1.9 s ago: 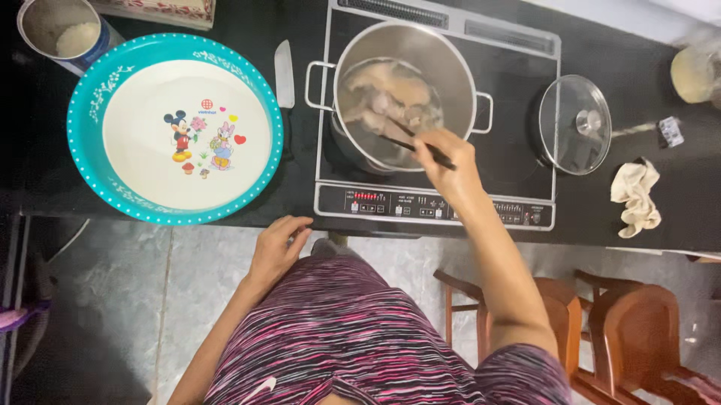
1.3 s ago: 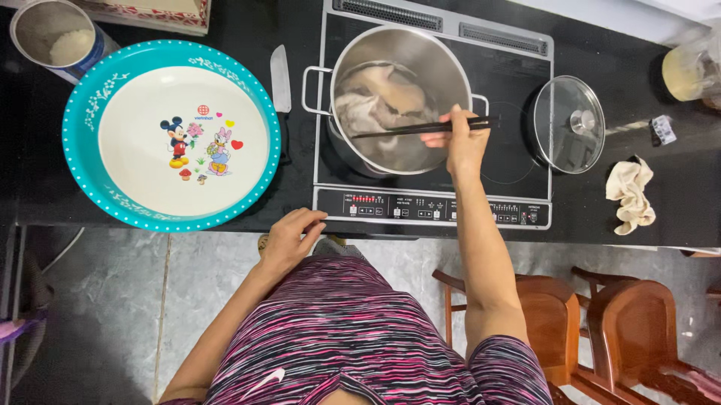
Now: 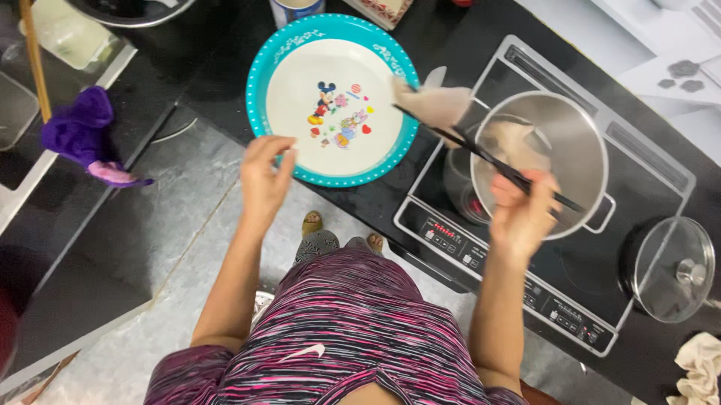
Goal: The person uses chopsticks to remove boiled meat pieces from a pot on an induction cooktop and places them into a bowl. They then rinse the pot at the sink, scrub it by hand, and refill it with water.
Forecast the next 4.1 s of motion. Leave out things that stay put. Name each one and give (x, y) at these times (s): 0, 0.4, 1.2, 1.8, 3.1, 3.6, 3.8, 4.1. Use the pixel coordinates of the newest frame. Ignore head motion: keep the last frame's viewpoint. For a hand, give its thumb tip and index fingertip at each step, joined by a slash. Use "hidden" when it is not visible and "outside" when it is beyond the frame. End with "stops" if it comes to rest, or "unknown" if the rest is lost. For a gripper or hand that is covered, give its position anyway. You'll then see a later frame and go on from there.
pair of black chopsticks: (487, 158) (373, 132) (631, 244) (569, 214) (597, 238) (574, 199) (568, 192) (604, 220)
flat grayish meat piece: (434, 108) (339, 102) (352, 93) stops
left hand: (291, 153)/(290, 143) (222, 174)/(217, 166) (354, 173)/(359, 161) (428, 187)/(436, 175) (372, 183)/(376, 170) (385, 189)/(388, 178) (396, 195)/(401, 184) (403, 202)/(409, 190)
right hand: (547, 179)/(530, 176) (396, 131)/(385, 134) (657, 252)/(645, 236) (587, 213)/(571, 209) (642, 243)/(615, 238) (616, 199)/(591, 200) (608, 192)/(587, 190) (621, 227)/(613, 217)

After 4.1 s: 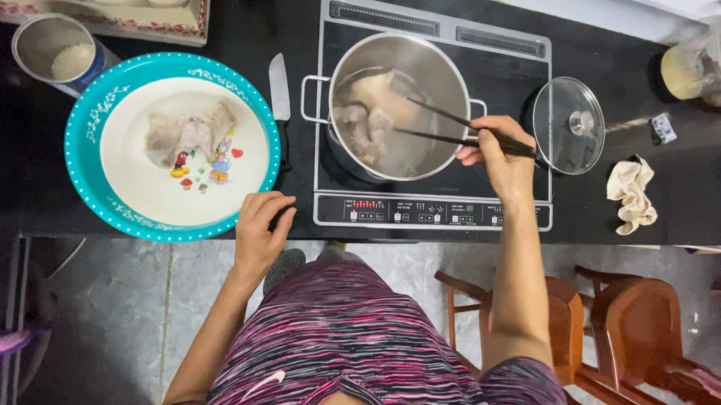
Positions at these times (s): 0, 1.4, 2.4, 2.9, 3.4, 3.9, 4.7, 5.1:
pair of black chopsticks: (467, 132) (491, 165) (463, 138) (455, 97) (432, 122) (473, 115) (442, 136) (430, 143)
small knobbly meat piece: hidden (438, 130) (406, 131) (405, 155) (393, 160) (398, 119) (383, 154) (390, 152)
left hand: (293, 212)/(290, 199) (321, 209)/(319, 197) (243, 238)/(238, 225) (266, 235)/(261, 224) (278, 230)/(272, 219) (287, 226)/(283, 215) (273, 238)/(268, 226) (290, 229)/(287, 216)
right hand: (482, 130)/(473, 124) (498, 164)/(496, 170) (472, 144)/(468, 136) (462, 72)/(459, 83) (447, 77)/(446, 94) (514, 100)/(493, 112) (467, 114)/(459, 124) (443, 133)/(435, 136)

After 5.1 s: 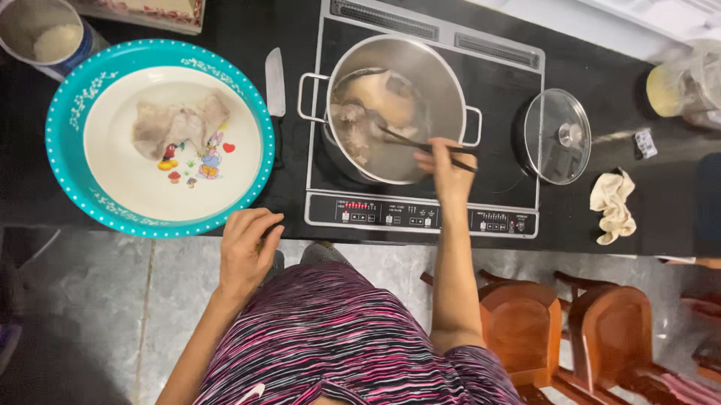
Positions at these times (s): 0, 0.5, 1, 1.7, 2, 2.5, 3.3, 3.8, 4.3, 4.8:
pair of black chopsticks: (425, 147) (426, 158) (474, 149) (451, 141) (442, 140) (440, 121) (425, 120) (349, 137) (465, 154) (435, 154)
small knobbly meat piece: (387, 155) (397, 154) (407, 152) (411, 130) (410, 123) (402, 130) (339, 105) (163, 168) stops
left hand: (280, 228)/(278, 215) (268, 232)/(264, 219) (269, 227)/(267, 214) (275, 230)/(272, 217) (277, 231)/(273, 219) (282, 230)/(279, 217) (279, 239)/(276, 229) (338, 230)/(350, 215) (340, 234)/(339, 223) (343, 240)/(339, 235)
right hand: (438, 138)/(430, 140) (424, 171)/(422, 161) (479, 147)/(470, 138) (452, 139)/(447, 128) (440, 146)/(436, 133) (443, 111)/(437, 116) (471, 116)/(453, 120) (393, 131)/(372, 131) (500, 154)/(480, 154) (457, 147)/(442, 145)

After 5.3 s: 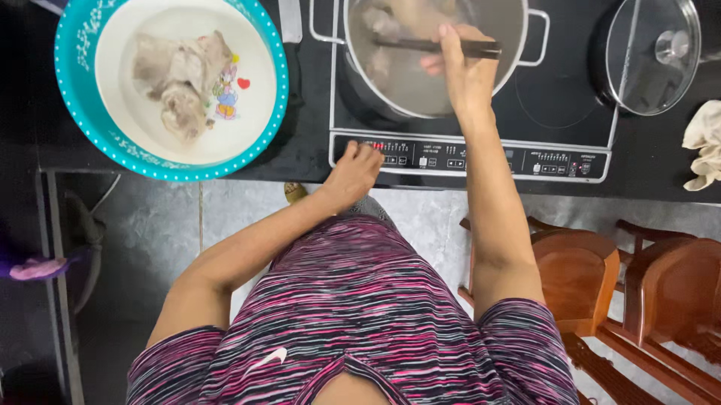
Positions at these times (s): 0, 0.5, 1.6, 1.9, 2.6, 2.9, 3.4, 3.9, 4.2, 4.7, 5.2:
pair of black chopsticks: (437, 47) (418, 58) (479, 57) (484, 54) (509, 53) (420, 20) outside (459, 62) (417, 31) outside (457, 36)
pinkish bony meat piece: (380, 45) (373, 43) (384, 29) (388, 28) outside outside (222, 69) stops
large pale skin-on meat piece: (419, 16) (419, 16) (419, 16) (419, 16) (419, 16) (419, 16) (419, 16) (419, 16) (418, 1) outside (383, 36)
left hand: (368, 174)/(375, 156) (376, 173)/(381, 153) (340, 148)/(352, 128) (360, 173)/(374, 159) (323, 99)/(329, 71) (262, 149)/(254, 125) (87, 207)/(58, 192) (259, 115)/(253, 88) (247, 129)/(238, 106) (234, 146)/(224, 124) (305, 112)/(302, 87)
right hand: (446, 30)/(438, 42) (409, 44)/(411, 53) (543, 45)/(509, 51) (538, 46)/(503, 52) (583, 70)/(540, 66) (479, 8)/(437, 20) outside (468, 57)/(474, 37) (404, 47)/(412, 37) outside (490, 5)/(472, 23)

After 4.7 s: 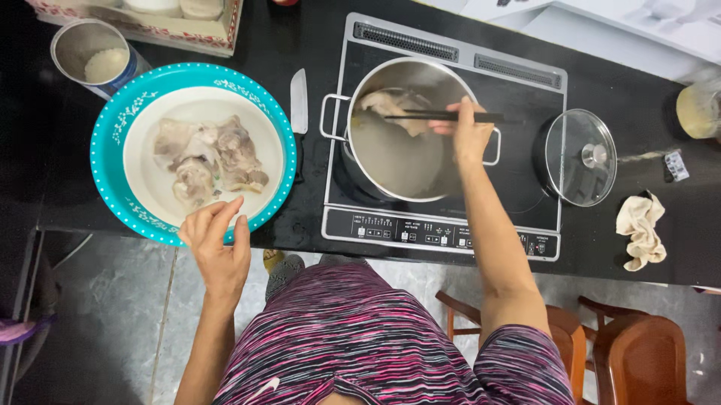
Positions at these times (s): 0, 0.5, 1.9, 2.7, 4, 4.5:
pair of black chopsticks: (448, 116) (431, 139) (297, 171) (306, 178) (502, 267) (471, 225)
large pale skin-on meat piece: (397, 110) (372, 133) (217, 186) (249, 166) stops
left hand: (245, 217)/(241, 198) (312, 193)/(313, 174) (56, 289)/(47, 293) (188, 188)/(186, 186) (254, 120)/(245, 103) (217, 136)/(211, 119)
right hand: (469, 98)/(452, 108) (455, 121)/(442, 131) (320, 154)/(308, 163) (274, 170)/(274, 180) (503, 224)/(518, 237) (460, 191)/(468, 179)

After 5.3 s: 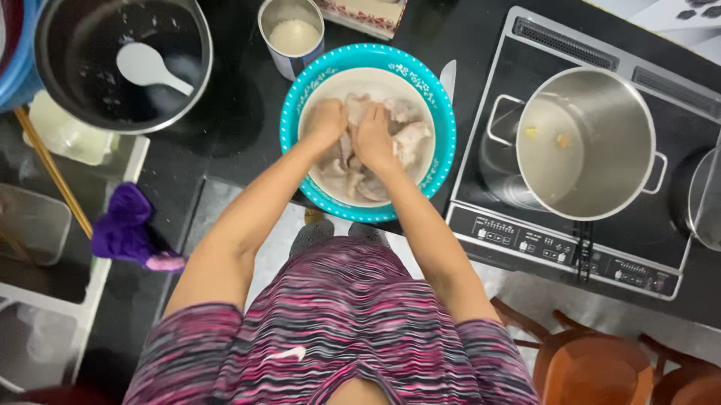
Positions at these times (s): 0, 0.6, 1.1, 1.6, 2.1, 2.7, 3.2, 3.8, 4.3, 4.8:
left hand: (347, 108)/(341, 112) (378, 107)/(370, 109) (364, 141)/(356, 108) (372, 122)/(356, 101) (370, 114)/(356, 130) (357, 111)/(349, 106) (402, 132)/(404, 118) (380, 156)/(363, 124) (389, 150)/(379, 128) (386, 110)/(402, 116)
right hand: (349, 124)/(366, 97) (373, 122)/(378, 113) (368, 112)/(372, 110) (351, 148)/(363, 135) (365, 138)/(384, 118) (355, 153)/(358, 152) (418, 129)/(421, 126) (405, 128)/(416, 125) (408, 136)/(412, 120) (384, 146)/(405, 111)

